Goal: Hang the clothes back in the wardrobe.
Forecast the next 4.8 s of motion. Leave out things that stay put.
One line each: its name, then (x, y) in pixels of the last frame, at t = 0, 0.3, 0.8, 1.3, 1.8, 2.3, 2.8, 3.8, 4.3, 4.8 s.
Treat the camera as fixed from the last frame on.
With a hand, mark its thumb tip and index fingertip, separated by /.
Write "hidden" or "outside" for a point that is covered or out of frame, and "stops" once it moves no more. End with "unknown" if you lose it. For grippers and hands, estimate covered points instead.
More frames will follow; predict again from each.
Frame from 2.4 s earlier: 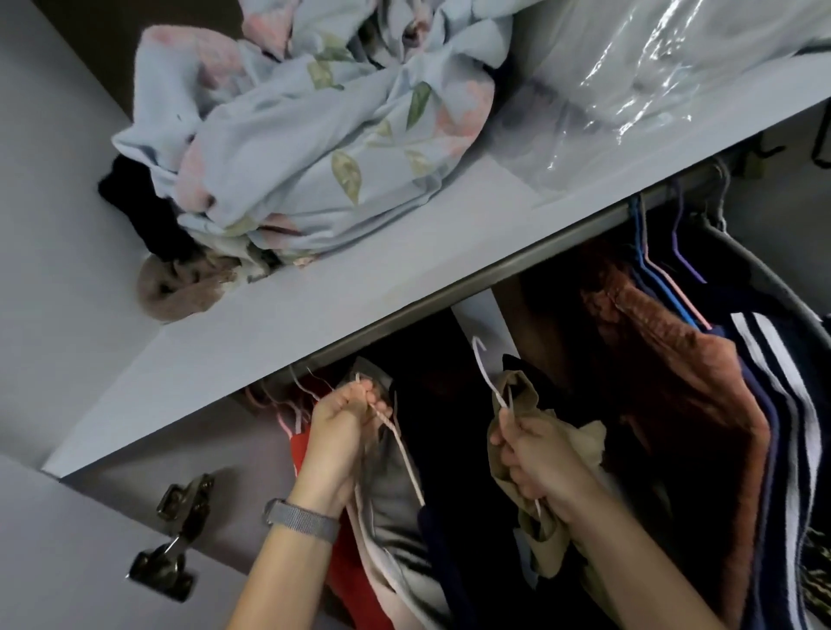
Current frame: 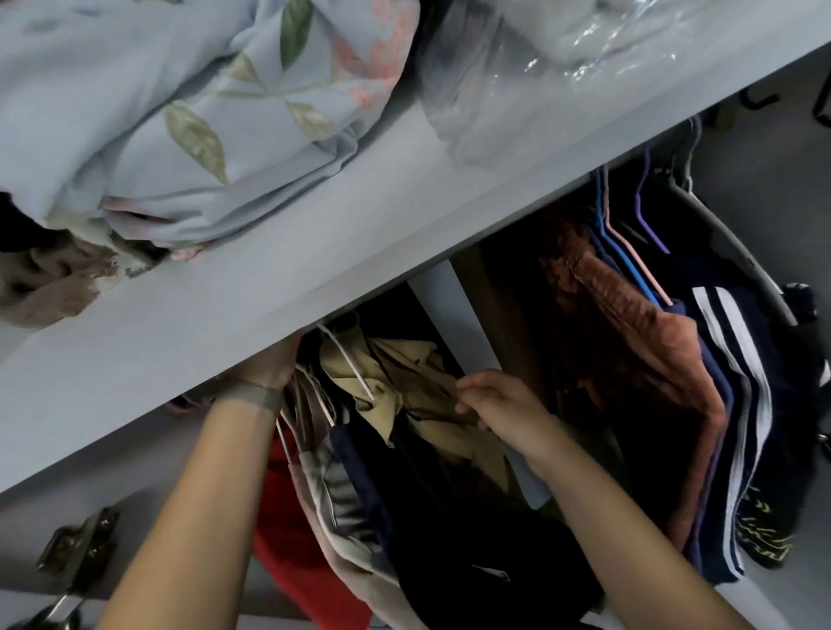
dark navy velvet jacket: (448, 546) (438, 561) (438, 561) (438, 561) (438, 561) hidden hidden hidden hidden hidden
left hand: (327, 305)/(327, 312) (322, 316)/(344, 325) (435, 406)/(435, 387) (488, 448)/(487, 421) outside unknown
right hand: (460, 388)/(450, 386) (474, 394)/(460, 396) (509, 392)/(498, 395) (599, 431)/(594, 433) outside unknown

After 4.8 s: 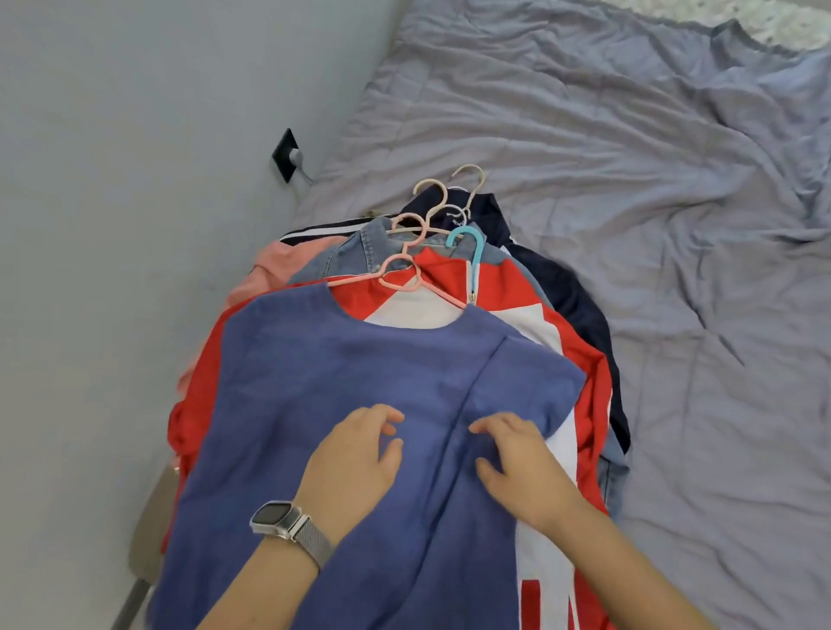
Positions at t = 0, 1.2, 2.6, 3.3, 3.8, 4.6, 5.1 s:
blue sleeveless top: (370, 448) (433, 505) outside outside hidden hidden hidden
red and white zip jacket: (519, 331) (411, 342) (277, 558) hidden hidden hidden hidden
left hand: (397, 434)/(405, 412) (388, 364)/(378, 388) (405, 597)/(372, 579) unknown
right hand: (483, 459)/(469, 425) (538, 314)/(546, 291) outside unknown

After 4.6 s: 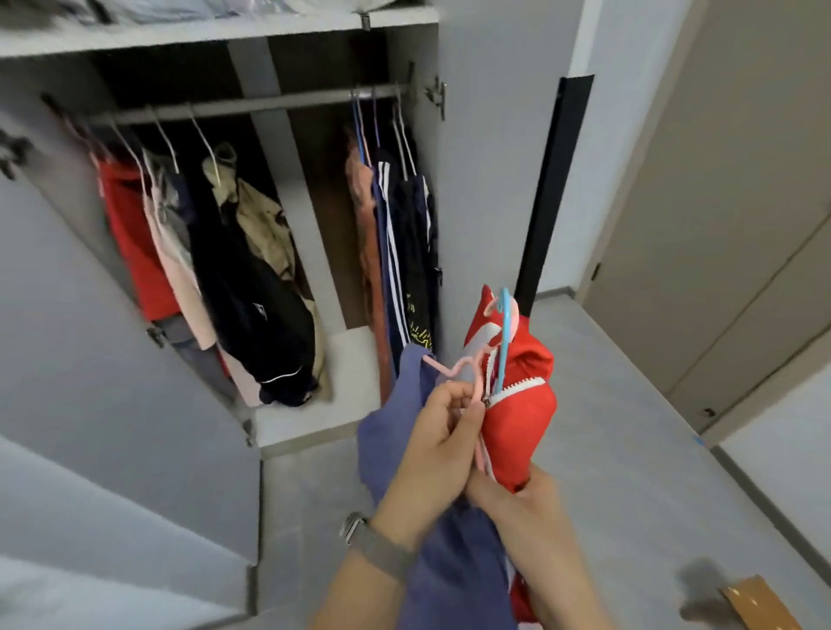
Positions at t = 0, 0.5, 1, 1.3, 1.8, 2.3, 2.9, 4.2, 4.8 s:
dark navy velvet jacket: (247, 305) (247, 305) (247, 305) (247, 305) (247, 305) (247, 305) (247, 305) (226, 312) (156, 282)
khaki jacket: (264, 234) (264, 234) (264, 234) (264, 234) (264, 234) hidden hidden (220, 194) (154, 182)
blue sleeveless top: (435, 533) (314, 435) (268, 323) (246, 279) (243, 208) (268, 201) (258, 220) (251, 254) (180, 247)
red and white zip jacket: (513, 409) (386, 359) (294, 272) (294, 240) (306, 198) (327, 201) (330, 211) (283, 237) (227, 250)
left hand: (478, 400)/(488, 393) (330, 307)/(341, 307) (253, 250)/(260, 250) (249, 201)/(260, 203) (236, 146)/(246, 144) (232, 129)/(239, 132) (227, 157)/(230, 154) (218, 202)/(217, 186) (175, 189)/(167, 189)
right hand: (448, 475)/(455, 471) (346, 340)/(345, 358) (269, 263)/(287, 269) (278, 218)/(292, 219) (292, 169)/(294, 177) (313, 179)/(309, 167) (311, 180)/(312, 180) (225, 164)/(240, 141) (161, 176)/(175, 147)

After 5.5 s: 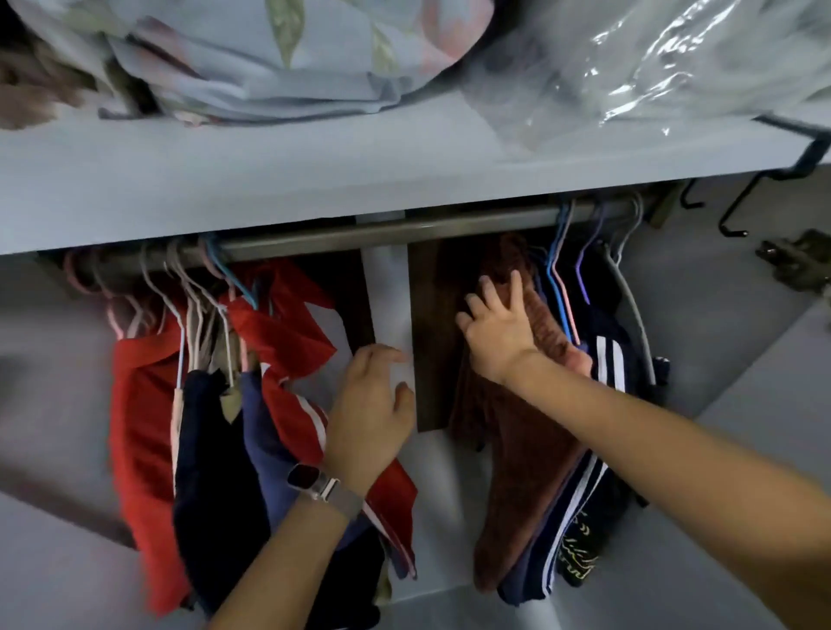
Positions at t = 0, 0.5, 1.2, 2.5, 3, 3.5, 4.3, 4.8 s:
rust brown trousers: (526, 429) (527, 361) (535, 385) hidden hidden hidden hidden hidden
left hand: (401, 383)/(405, 354) (626, 388)/(575, 357) (540, 443)/(522, 397) unknown
right hand: (470, 348)/(460, 313) (555, 332)/(552, 288) (586, 350)/(575, 302) unknown

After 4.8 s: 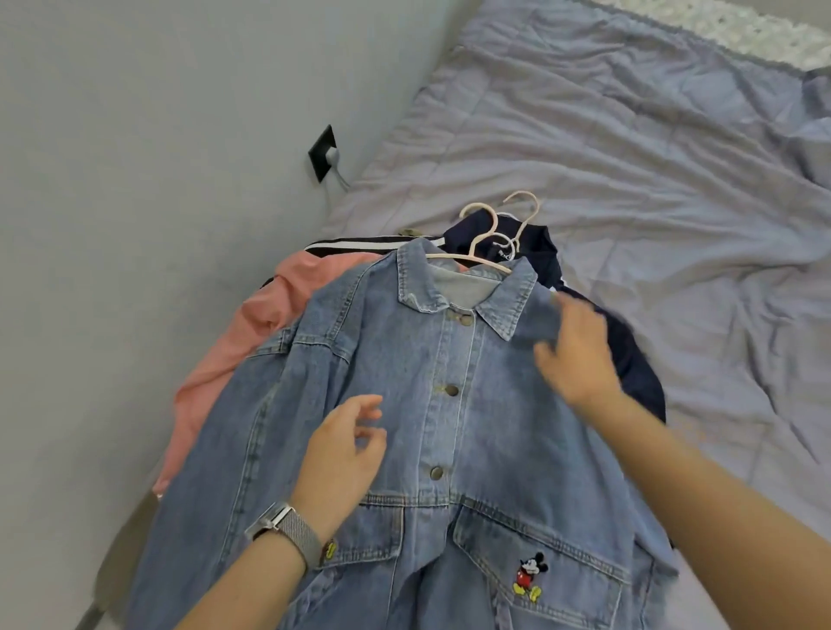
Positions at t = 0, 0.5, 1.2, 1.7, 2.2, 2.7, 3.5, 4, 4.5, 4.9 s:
denim jacket: (422, 468) (430, 475) (418, 546) (405, 549) (405, 579) (407, 592) hidden hidden hidden hidden
pink collared shirt: (253, 331) (253, 331) (253, 331) (391, 351) (387, 412) (400, 335) hidden hidden hidden hidden
left hand: (379, 425)/(384, 395) (374, 379)/(353, 317) (396, 460)/(388, 459) (404, 453)/(390, 449) (388, 468)/(363, 481) (440, 417)/(453, 406) unknown
right hand: (550, 346)/(559, 305) (528, 355)/(549, 401) (509, 410)/(519, 403) (482, 372)/(507, 348) (468, 456)/(464, 489) (437, 458)/(461, 471) unknown

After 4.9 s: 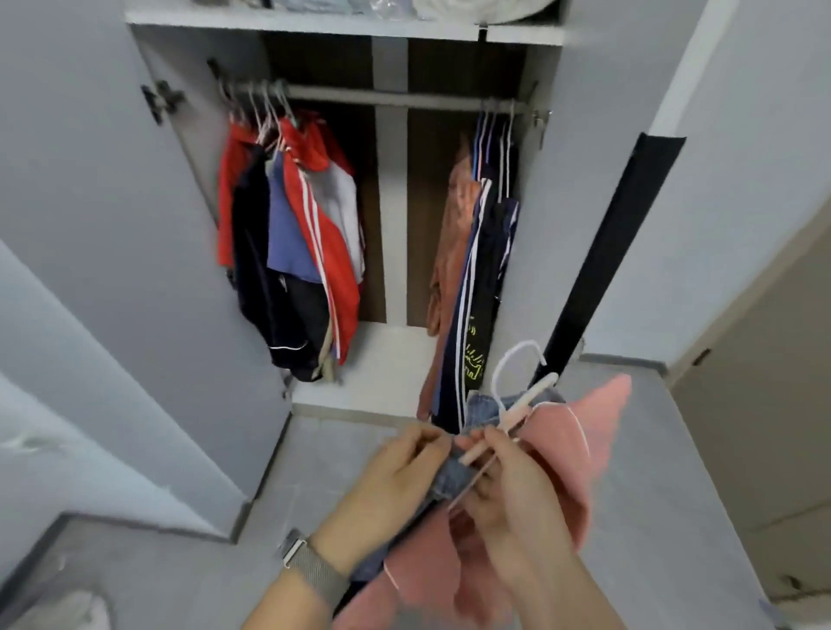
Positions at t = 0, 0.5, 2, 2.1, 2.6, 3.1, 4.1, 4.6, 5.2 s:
denim jacket: (435, 494) (151, 372) (299, 125) (302, 114) (304, 166) (291, 138) (291, 138) (291, 138) hidden
pink collared shirt: (493, 533) (324, 440) (390, 228) (391, 224) (369, 234) (361, 218) (349, 219) (349, 219) hidden
left hand: (448, 437)/(459, 449) (235, 372)/(244, 366) (328, 121)/(334, 113) (325, 106)/(329, 97) (313, 133)/(316, 132) (287, 160)/(293, 147) (330, 169)/(340, 164) (423, 255)/(439, 245) outside
right hand: (474, 427)/(462, 434) (241, 355)/(225, 357) (382, 138)/(369, 155) (382, 138)/(369, 155) (363, 146)/(353, 158) (340, 108)/(330, 120) (388, 192)/(391, 203) (456, 313)/(470, 310) outside

